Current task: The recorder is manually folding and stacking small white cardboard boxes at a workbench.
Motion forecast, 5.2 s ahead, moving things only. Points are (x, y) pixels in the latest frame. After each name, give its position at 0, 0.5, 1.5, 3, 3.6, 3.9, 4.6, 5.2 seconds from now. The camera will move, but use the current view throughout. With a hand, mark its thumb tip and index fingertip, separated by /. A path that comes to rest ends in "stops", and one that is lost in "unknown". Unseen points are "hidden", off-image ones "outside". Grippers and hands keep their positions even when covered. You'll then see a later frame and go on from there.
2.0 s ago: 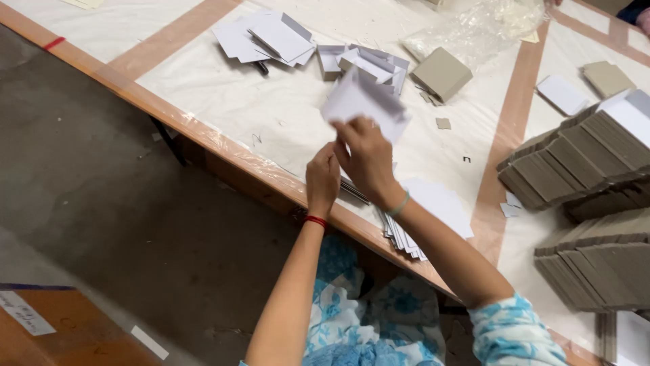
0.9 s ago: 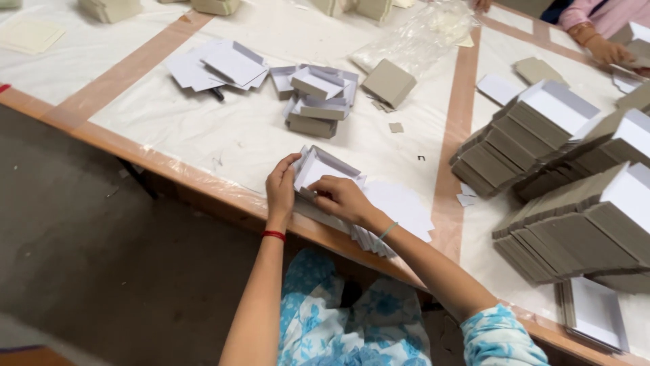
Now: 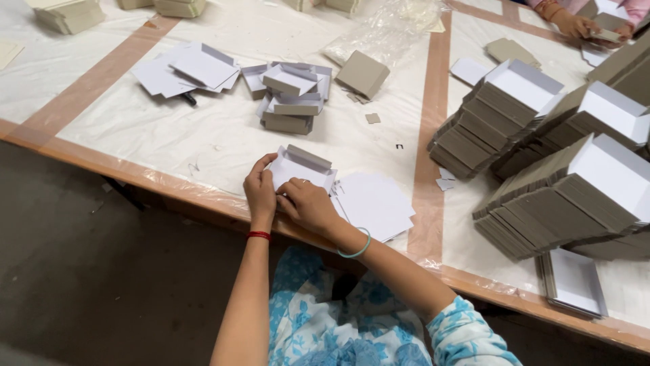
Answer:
white folded cardboard tray: (297, 103) (297, 103) (297, 103) (297, 103) (300, 105) (301, 96) (303, 171) (309, 172)
left hand: (266, 172)/(276, 157) (266, 170)/(277, 157) (250, 168)/(202, 157) (265, 169)/(275, 163) (266, 170)/(276, 164) (264, 169)/(275, 163) (266, 169)/(273, 163) (261, 162)/(271, 159)
right hand: (281, 198)/(283, 194) (289, 201)/(284, 194) (286, 194)/(281, 175) (285, 199)/(284, 194) (308, 122)/(300, 113) (304, 115)/(303, 112) (308, 197)/(302, 190) (308, 196)/(301, 192)

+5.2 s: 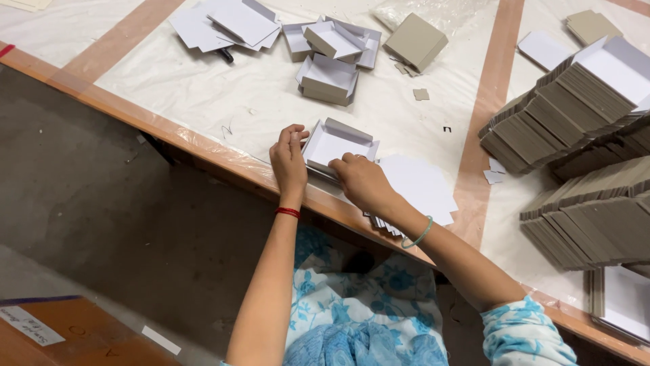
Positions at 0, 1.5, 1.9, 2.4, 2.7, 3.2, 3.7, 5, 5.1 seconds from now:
white folded cardboard tray: (329, 78) (336, 135) (345, 150) (345, 148) (338, 147) (337, 148) hidden hidden hidden
white folded cardboard tray: hidden (325, 83) (325, 83) (325, 83) (325, 83) (325, 80) (344, 139) (339, 150) (339, 150)
left hand: (293, 131)/(304, 130) (300, 140)/(305, 133) (296, 140)/(306, 134) (299, 139)/(307, 133) (309, 141)/(311, 134) (304, 141)/(310, 132) (294, 136)/(298, 124) (301, 137)/(305, 129) (301, 137)/(305, 129)
right hand: (339, 173)/(332, 168) (334, 167)/(326, 159) (335, 177)/(329, 167) (339, 171)/(333, 163) (329, 167)/(323, 163) (325, 100)/(323, 86) (334, 169)/(329, 159) (328, 53)/(327, 38) (323, 44)/(322, 28)

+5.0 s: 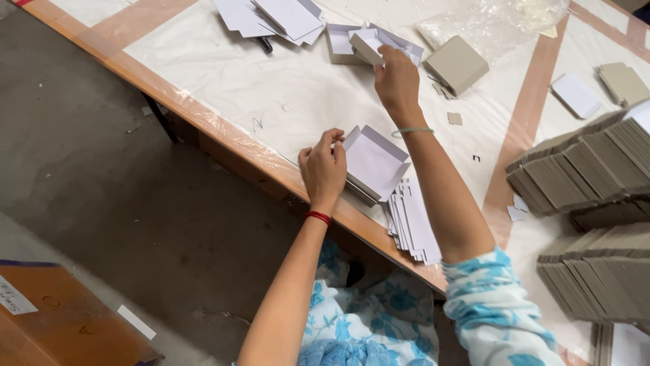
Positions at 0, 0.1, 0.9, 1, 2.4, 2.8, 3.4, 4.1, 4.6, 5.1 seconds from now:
white folded cardboard tray: (372, 48) (370, 46) (378, 154) (376, 156) hidden hidden hidden hidden hidden hidden
white folded cardboard tray: (396, 42) (396, 42) (396, 42) (396, 42) (388, 157) (389, 162) (382, 159) stops
white folded cardboard tray: (416, 66) (416, 66) (416, 66) (416, 66) (416, 66) (416, 66) (416, 66) (416, 66) (403, 53) (399, 77)
right hand: (378, 65)/(380, 49) (373, 55)/(376, 38) (367, 182)/(364, 174) (366, 179)/(363, 171) (379, 186)/(374, 172) (380, 188)/(375, 180) (371, 183)/(365, 175) (404, 111)/(399, 104) (398, 79)/(396, 66) (389, 93)/(413, 52)

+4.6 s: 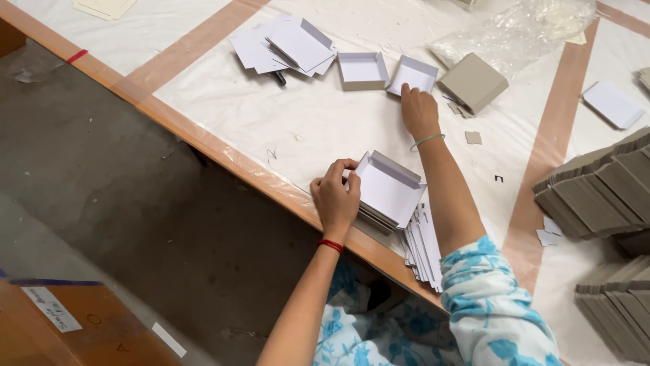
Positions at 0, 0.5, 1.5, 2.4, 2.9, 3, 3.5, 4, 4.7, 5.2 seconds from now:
white folded cardboard tray: (412, 78) (408, 107) (393, 203) (393, 191) (392, 194) (392, 194) (392, 194) hidden hidden hidden
white folded cardboard tray: (363, 70) (363, 70) (363, 70) (363, 70) (363, 70) (363, 70) (381, 76) (409, 182) (390, 190) (386, 186)
left hand: (352, 173)/(357, 170) (354, 179)/(359, 172) (352, 179)/(356, 174) (359, 181)/(361, 175) (357, 183)/(360, 178) (357, 184)/(359, 177) (354, 182)/(357, 176) (354, 177)/(359, 172) (343, 184)/(360, 173) (359, 184)/(362, 175)
right hand: (410, 101)/(408, 89) (396, 127)/(420, 84) (390, 213)/(387, 207) (377, 209)/(376, 204) (428, 121)/(427, 107) (401, 113)/(397, 84) (381, 95)/(386, 91) (393, 210)/(388, 196) (384, 223)/(373, 211) (391, 207)/(378, 202)

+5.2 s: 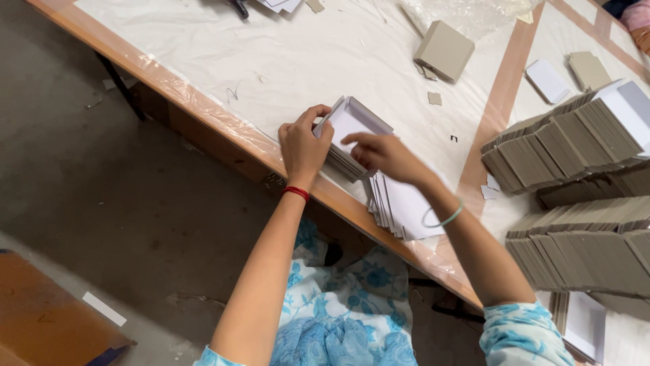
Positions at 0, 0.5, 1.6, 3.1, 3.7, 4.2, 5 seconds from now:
grey and white cardboard tray: (444, 51) (444, 51) (375, 139) (353, 139) (353, 141) (349, 138) (325, 95)
short stack of nested trays: (351, 138) (351, 138) (351, 138) (351, 138) (351, 138) (350, 145) (324, 102)
white cardboard box blank: (416, 203) (416, 203) (416, 203) (416, 203) (416, 203) (416, 203) (443, 221)
left hand: (327, 123)/(330, 115) (324, 126)/(326, 118) (325, 129)/(329, 122) (323, 130)/(325, 123) (315, 125)/(322, 120) (366, 195)/(380, 171) (378, 219)/(357, 180)
right hand: (357, 150)/(344, 145) (447, 83)/(472, 77) (415, 141)/(412, 126) (384, 140)/(394, 133) (430, 211)/(455, 192) (428, 218)/(456, 207) (441, 230)/(470, 222)

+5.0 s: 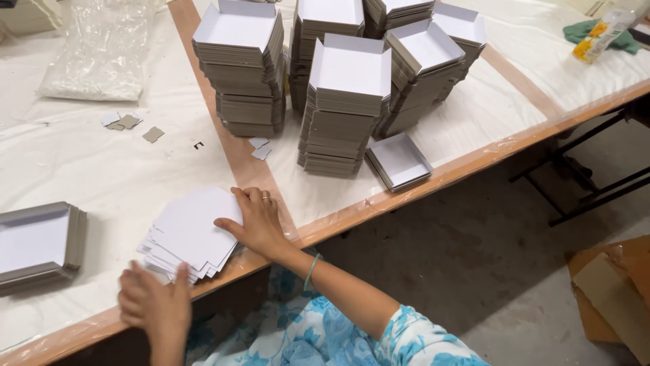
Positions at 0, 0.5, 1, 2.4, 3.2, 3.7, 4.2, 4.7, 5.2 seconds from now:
white cardboard box blank: (198, 226) (195, 224) (169, 213) (134, 214) (138, 220) (141, 214) (139, 218) (156, 200) (166, 197)
left hand: (182, 268)/(131, 266) (190, 266)/(139, 265) (148, 240)/(141, 220) (78, 257)/(103, 218) (119, 238)/(93, 225) (116, 220)/(127, 216) (103, 211)/(103, 212) (113, 207)/(120, 182) (165, 223)/(167, 207)
right hand: (216, 225)/(235, 190) (220, 228)/(226, 192) (197, 208)/(191, 189) (163, 204)/(163, 183) (165, 223)/(163, 178) (152, 236)/(163, 168) (166, 217)/(163, 179) (192, 185)/(187, 175) (186, 200)/(187, 175)

